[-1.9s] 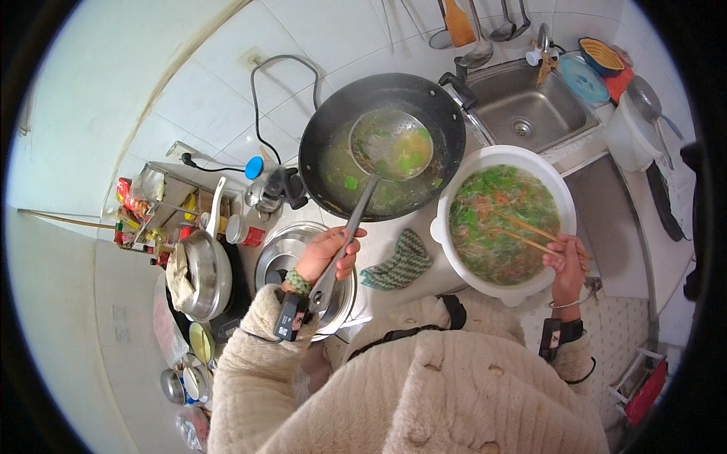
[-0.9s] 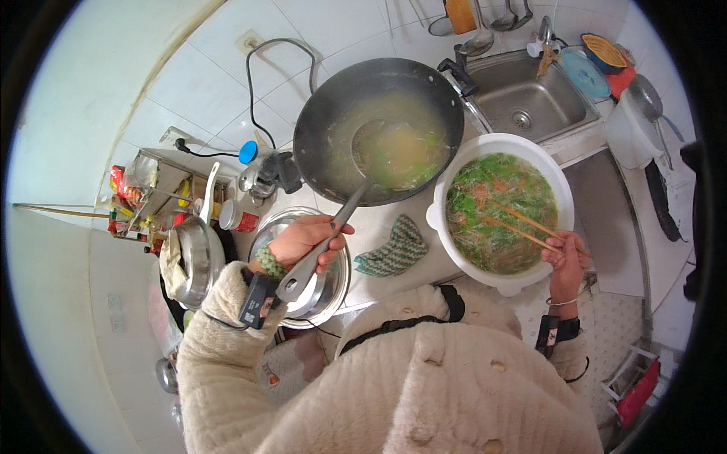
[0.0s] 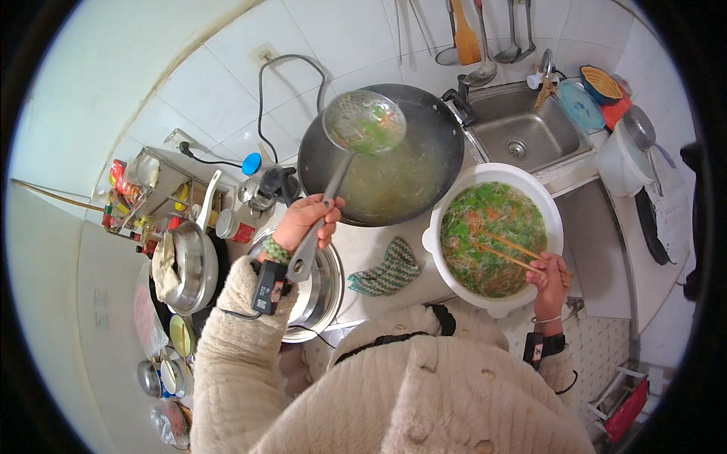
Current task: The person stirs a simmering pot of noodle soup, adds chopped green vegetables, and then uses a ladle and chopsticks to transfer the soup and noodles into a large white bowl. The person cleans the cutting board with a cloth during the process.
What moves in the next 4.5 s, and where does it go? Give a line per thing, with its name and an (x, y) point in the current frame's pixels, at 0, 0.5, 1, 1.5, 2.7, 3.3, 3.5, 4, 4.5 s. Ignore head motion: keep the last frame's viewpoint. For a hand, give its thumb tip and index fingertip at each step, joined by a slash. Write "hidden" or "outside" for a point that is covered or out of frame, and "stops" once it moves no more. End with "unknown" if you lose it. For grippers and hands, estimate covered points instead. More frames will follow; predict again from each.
metal slotted skimmer ladle: (349, 155) (319, 172) (366, 163) (393, 176) (358, 204) (393, 181) (384, 176) (356, 160) (363, 153)
left hand: (330, 201)/(341, 205) (319, 217)/(315, 224) (357, 212)/(359, 214) (371, 223)/(380, 228) (328, 247)/(335, 252) (367, 220)/(377, 225) (357, 218)/(367, 224) (331, 207)/(342, 211) (358, 200)/(359, 203)
right hand: (556, 260)/(544, 255) (548, 257)/(537, 253) (548, 262)/(538, 258) (547, 263)/(538, 259) stops

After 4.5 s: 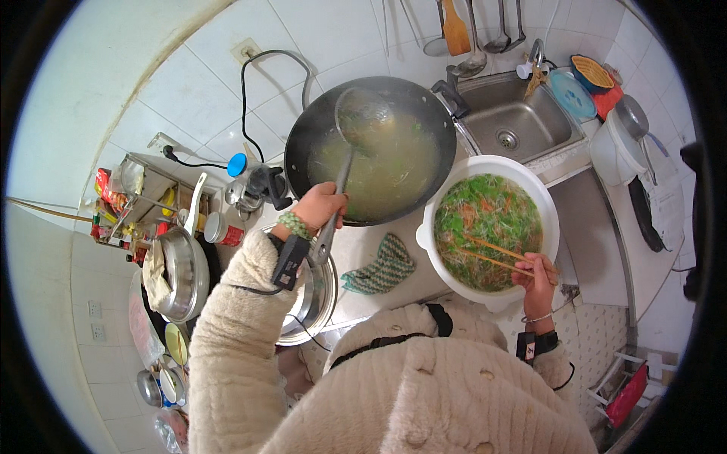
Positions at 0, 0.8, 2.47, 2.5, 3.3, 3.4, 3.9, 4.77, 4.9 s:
metal slotted skimmer ladle: (351, 149) (363, 158) (375, 199) (376, 198) (361, 184) (361, 183) (452, 213) (455, 229) (455, 221)
pair of wooden chopsticks: (504, 257) (506, 258) (506, 261) (507, 263) (503, 256) (504, 256) (514, 258) (519, 266) (519, 266)
left hand: (347, 198)/(349, 201) (337, 215)/(348, 219) (341, 248)/(351, 253) (343, 248)/(354, 253) (342, 255)/(352, 254) (344, 256)/(353, 255) (401, 287)/(407, 289) (413, 269)/(409, 278) (413, 269)/(406, 269)

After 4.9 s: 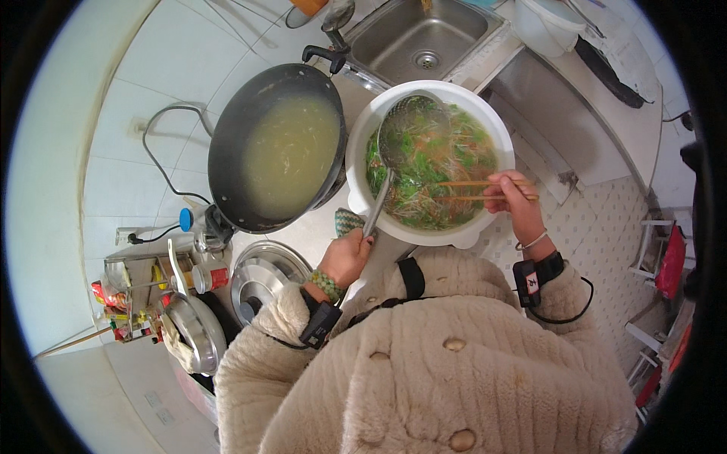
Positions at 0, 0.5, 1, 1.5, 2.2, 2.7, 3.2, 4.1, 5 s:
metal slotted skimmer ladle: (391, 173) (359, 150) (226, 179) (229, 186) (278, 164) (249, 190) (223, 212) (289, 175) (215, 212)
pair of wooden chopsticks: (478, 191) (474, 186) (469, 182) (470, 182) (469, 187) (466, 188) (464, 186) (470, 191) (464, 192)
left hand: (369, 240)/(363, 242) (341, 247)/(331, 244) (256, 260)/(251, 251) (251, 233)/(252, 238) (283, 209)/(294, 217) (250, 240)/(263, 244) (233, 262)/(235, 272) (288, 230)/(301, 236) (232, 262)/(238, 268)

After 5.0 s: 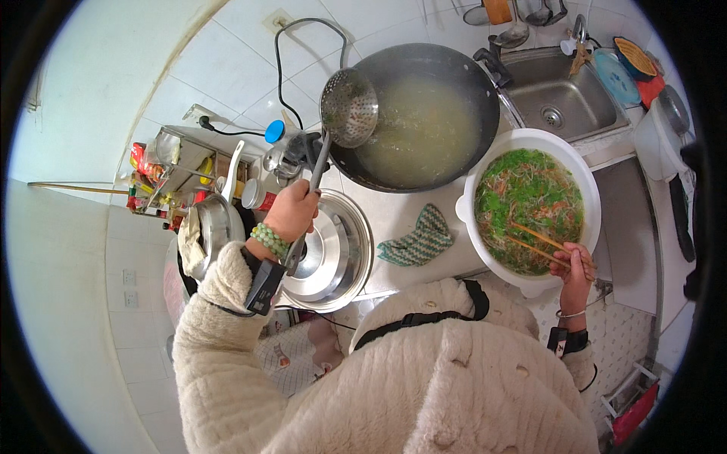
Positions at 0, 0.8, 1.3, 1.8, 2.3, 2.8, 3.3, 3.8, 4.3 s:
metal slotted skimmer ladle: (328, 138) (419, 160) (416, 150) (425, 141) (511, 219) (503, 215) (497, 186) (484, 186) (492, 183)
pair of wooden chopsticks: (545, 245) (546, 248) (547, 249) (548, 250) (575, 262) (577, 265) (563, 252) (563, 237) (563, 232)
left hand: (318, 193)/(319, 203) (394, 208)/(403, 219) (388, 210)/(401, 220) (393, 225)/(407, 231) (460, 255)/(460, 269) (455, 247)/(455, 261) (436, 251)/(433, 239) (427, 259)/(423, 247) (434, 261)/(430, 247)
right hand: (578, 249)/(568, 244) (576, 251)/(566, 247) (579, 254)/(569, 250) (579, 254)/(569, 249) (597, 264)/(588, 259) (596, 265)/(587, 262) (578, 257)/(570, 249) (579, 233)/(572, 230) (572, 227)/(566, 226)

